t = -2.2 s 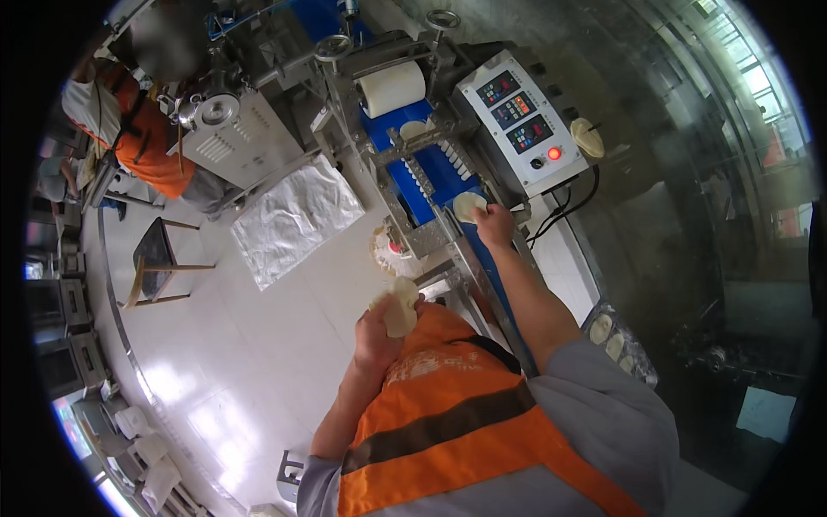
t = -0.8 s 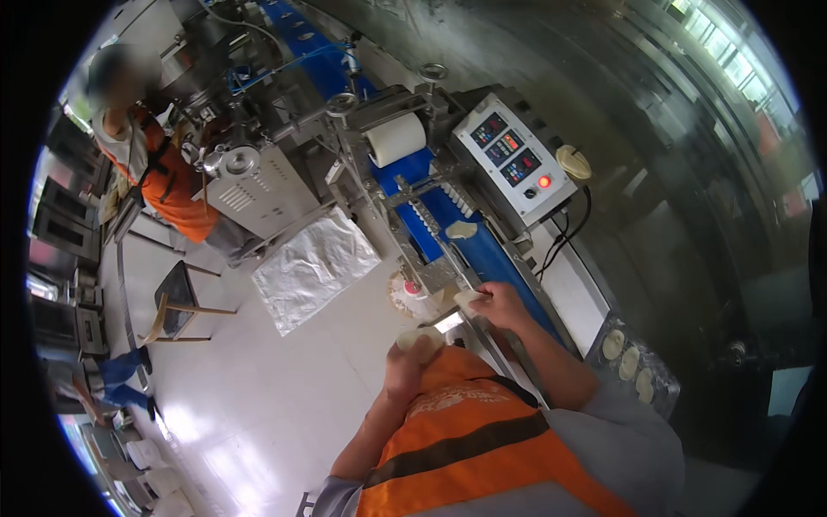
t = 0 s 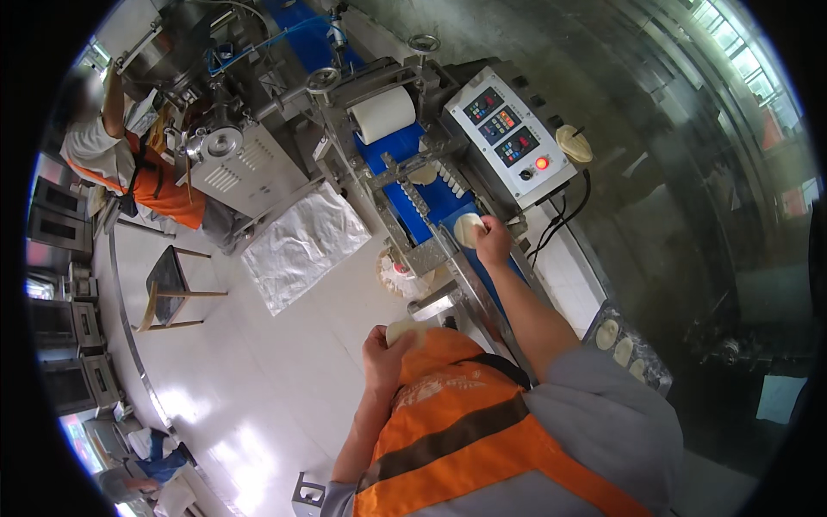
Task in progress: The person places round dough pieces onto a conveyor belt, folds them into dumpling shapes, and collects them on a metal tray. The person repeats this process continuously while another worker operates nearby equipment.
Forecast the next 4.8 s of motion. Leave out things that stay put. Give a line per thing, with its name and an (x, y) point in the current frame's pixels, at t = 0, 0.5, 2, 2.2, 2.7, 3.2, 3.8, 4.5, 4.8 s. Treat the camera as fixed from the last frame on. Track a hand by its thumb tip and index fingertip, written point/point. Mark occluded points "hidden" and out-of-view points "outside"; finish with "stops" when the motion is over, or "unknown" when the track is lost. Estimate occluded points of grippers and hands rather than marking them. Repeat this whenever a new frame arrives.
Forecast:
round dough wrapper: (468, 230) (464, 211) (464, 211) (464, 211) (464, 211) hidden hidden hidden hidden
round dough wrapper: (404, 333) (412, 327) (479, 228) stops
stack of dough wrappers: (623, 352) (623, 352) (623, 352) (623, 352) (613, 345) (614, 336) (597, 334) (435, 374) (406, 367)
left hand: (408, 333)/(403, 334) (416, 335)/(417, 314) (421, 337)/(424, 312) (451, 352)/(458, 332) (481, 364)/(485, 349) (499, 371)/(502, 357) (488, 369)/(491, 355) (441, 340)/(463, 338) (409, 328)/(437, 329)
right hand: (477, 227)/(482, 220) (423, 307)/(422, 297) (501, 290)/(507, 285) (562, 339)/(565, 338) (615, 346)/(619, 361) (616, 333)/(615, 334) (599, 328)/(606, 327) (454, 353)/(456, 347) (416, 372)/(418, 361)

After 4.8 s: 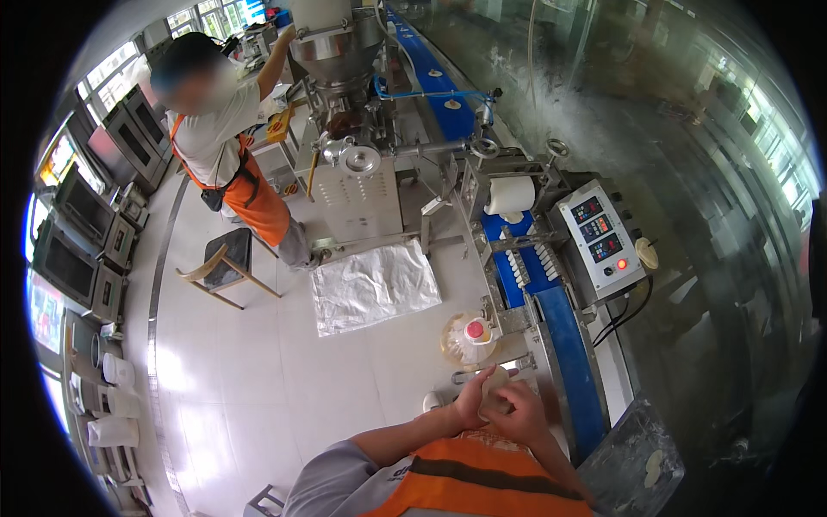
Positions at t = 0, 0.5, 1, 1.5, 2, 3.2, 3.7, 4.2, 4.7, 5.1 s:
stack of dough wrappers: (494, 392) (506, 363) (516, 354) (513, 344) (510, 348) (509, 345) (507, 341) (507, 345) (509, 355) (496, 361)
round dough wrapper: hidden hidden hidden hidden hidden (577, 327) (556, 295) (566, 286) stops
left hand: (495, 367)/(517, 374) (490, 359)/(510, 352) (519, 363)/(514, 358) (511, 354)/(507, 350) (513, 360)/(507, 359) (509, 362)/(513, 352) (495, 350)/(500, 345) (497, 356)/(501, 350) (499, 355)/(509, 356) (487, 360)/(494, 360)
right hand: (496, 401)/(503, 391) (538, 351)/(530, 349) (537, 346)/(539, 343) (529, 346)/(525, 343) (534, 340)/(528, 345) (577, 328)/(574, 330) (554, 304)/(551, 310) (540, 321)/(544, 323) (543, 328)/(542, 327) (559, 324)/(564, 325)

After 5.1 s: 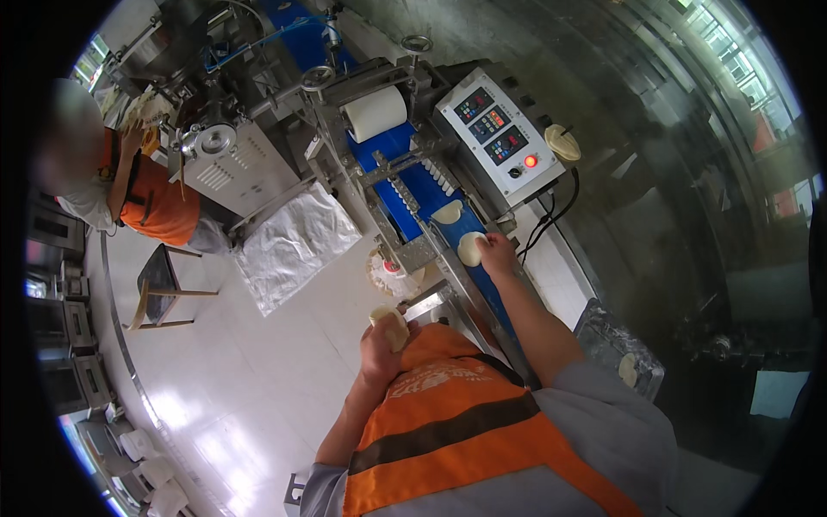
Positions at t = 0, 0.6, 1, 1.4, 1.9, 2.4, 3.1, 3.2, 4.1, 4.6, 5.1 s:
stack of dough wrappers: (389, 327) (395, 321) (391, 306) (390, 309) (400, 309) (405, 304) (414, 308) (413, 306) (402, 303) (426, 299) (475, 244)
round dough wrapper: (472, 248) (438, 225) (438, 225) (438, 225) (438, 225) (438, 225) (438, 225) (438, 225) hidden hidden hidden
round dough wrapper: hidden hidden hidden hidden hidden hidden hidden hidden (458, 227) (456, 206) (456, 206)
left hand: (390, 317)/(400, 313) (383, 311)/(405, 303) (391, 312)/(411, 292) (389, 306)/(411, 297) (419, 322)/(416, 312) (412, 308)/(419, 307) (411, 309)/(420, 310) (400, 306)/(410, 301) (395, 310)/(397, 296) (418, 316)/(421, 296) (410, 318)/(408, 294)
right hand: (478, 240)/(486, 238) (439, 277)/(443, 265) (405, 321)/(406, 307) (404, 322)/(401, 320) (423, 307)/(416, 301) (426, 306)/(424, 301) (427, 308)/(428, 299) (435, 299)/(432, 294) (464, 218)/(476, 212) (424, 311)/(422, 297) (480, 245)/(485, 239)

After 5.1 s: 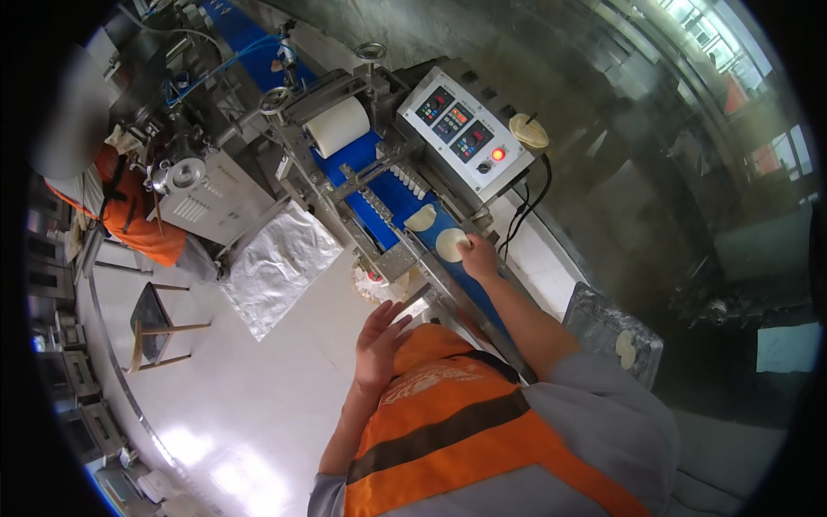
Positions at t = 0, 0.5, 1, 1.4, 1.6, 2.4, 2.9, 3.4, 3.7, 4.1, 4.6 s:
small bunch of dough wrappers: (625, 348) (625, 348) (625, 348) (621, 346) (614, 344) (612, 335) (623, 338) (469, 421) (427, 403) (401, 379) (410, 342)
left hand: (394, 328)/(390, 304) (385, 337)/(385, 314) (435, 352)/(440, 338) (461, 374)/(463, 362) (473, 389)/(473, 377) (500, 398)/(501, 389) (492, 399)/(490, 386) (462, 371)/(483, 374) (420, 360)/(445, 357) (393, 350)/(423, 337) (402, 333)/(414, 321)
right hand: (458, 244)/(462, 238) (444, 275)/(451, 267) (544, 350)/(543, 348) (616, 355)/(619, 362) (616, 352)/(619, 363) (614, 335)/(617, 339) (618, 329)/(621, 328) (472, 386)/(476, 379) (425, 400)/(429, 388) (407, 381)/(410, 369) (451, 279)/(446, 274)

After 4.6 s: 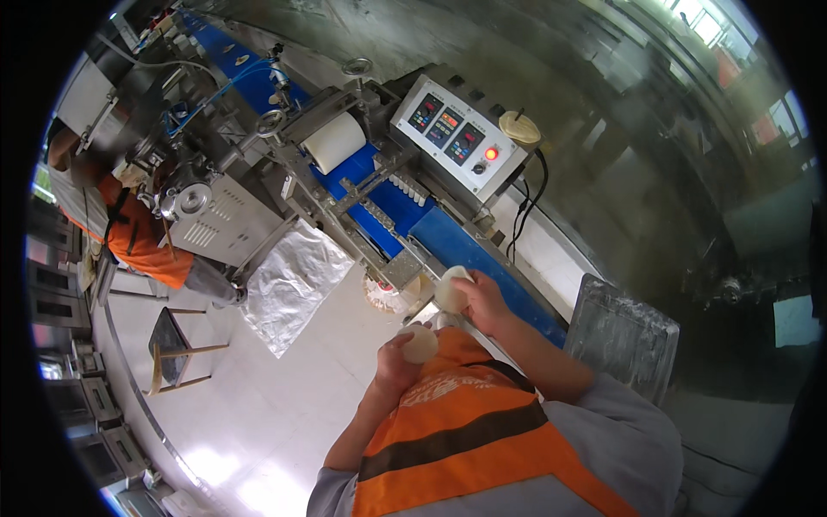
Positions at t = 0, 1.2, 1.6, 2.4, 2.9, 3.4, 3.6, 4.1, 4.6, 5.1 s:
rectangular metal tray: (620, 343) (620, 343) (620, 343) (620, 343) (620, 343) (620, 343) (620, 343) (620, 343) (605, 365) (484, 423)
small bunch of dough wrappers: (417, 344) (403, 339) (446, 250) (411, 240) (411, 240) (411, 240) (411, 240) (411, 240) hidden hidden
round dough wrapper: (452, 290) (425, 224) (425, 224) (425, 224) (425, 224) (425, 224) hidden hidden hidden hidden
left hand: (413, 337)/(423, 324) (412, 345)/(416, 327) (411, 345)/(410, 327) (404, 352)/(407, 336) (431, 368)/(436, 361) (451, 380)/(460, 382) (459, 396)/(466, 398) (426, 447)/(433, 437) (399, 457)/(406, 445) (396, 466)/(406, 453)
right hand: (456, 280)/(452, 276) (414, 331)/(415, 318) (452, 246)/(460, 243) (457, 265)/(466, 257) (499, 367)/(496, 376) (528, 397)/(513, 404) (550, 403)/(533, 405) (556, 390)/(542, 389) (553, 394)/(552, 391) (462, 486)/(464, 472)

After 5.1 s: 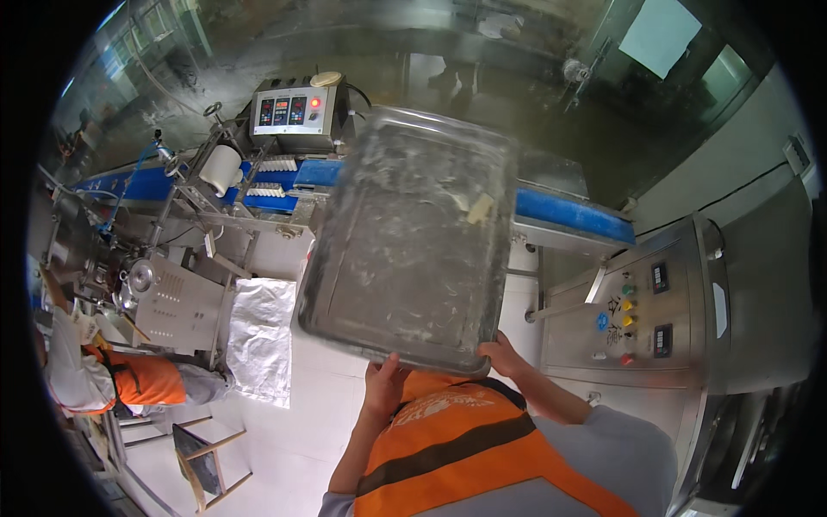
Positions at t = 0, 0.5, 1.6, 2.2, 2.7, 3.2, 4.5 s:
rectangular metal tray: (413, 242) (319, 306) (286, 509) outside outside outside hidden
left hand: (390, 355)/(395, 344) (376, 415)/(375, 405) outside outside outside outside unknown
right hand: (478, 348)/(469, 336) (446, 354)/(429, 349) (348, 469)/(352, 468) outside outside outside unknown

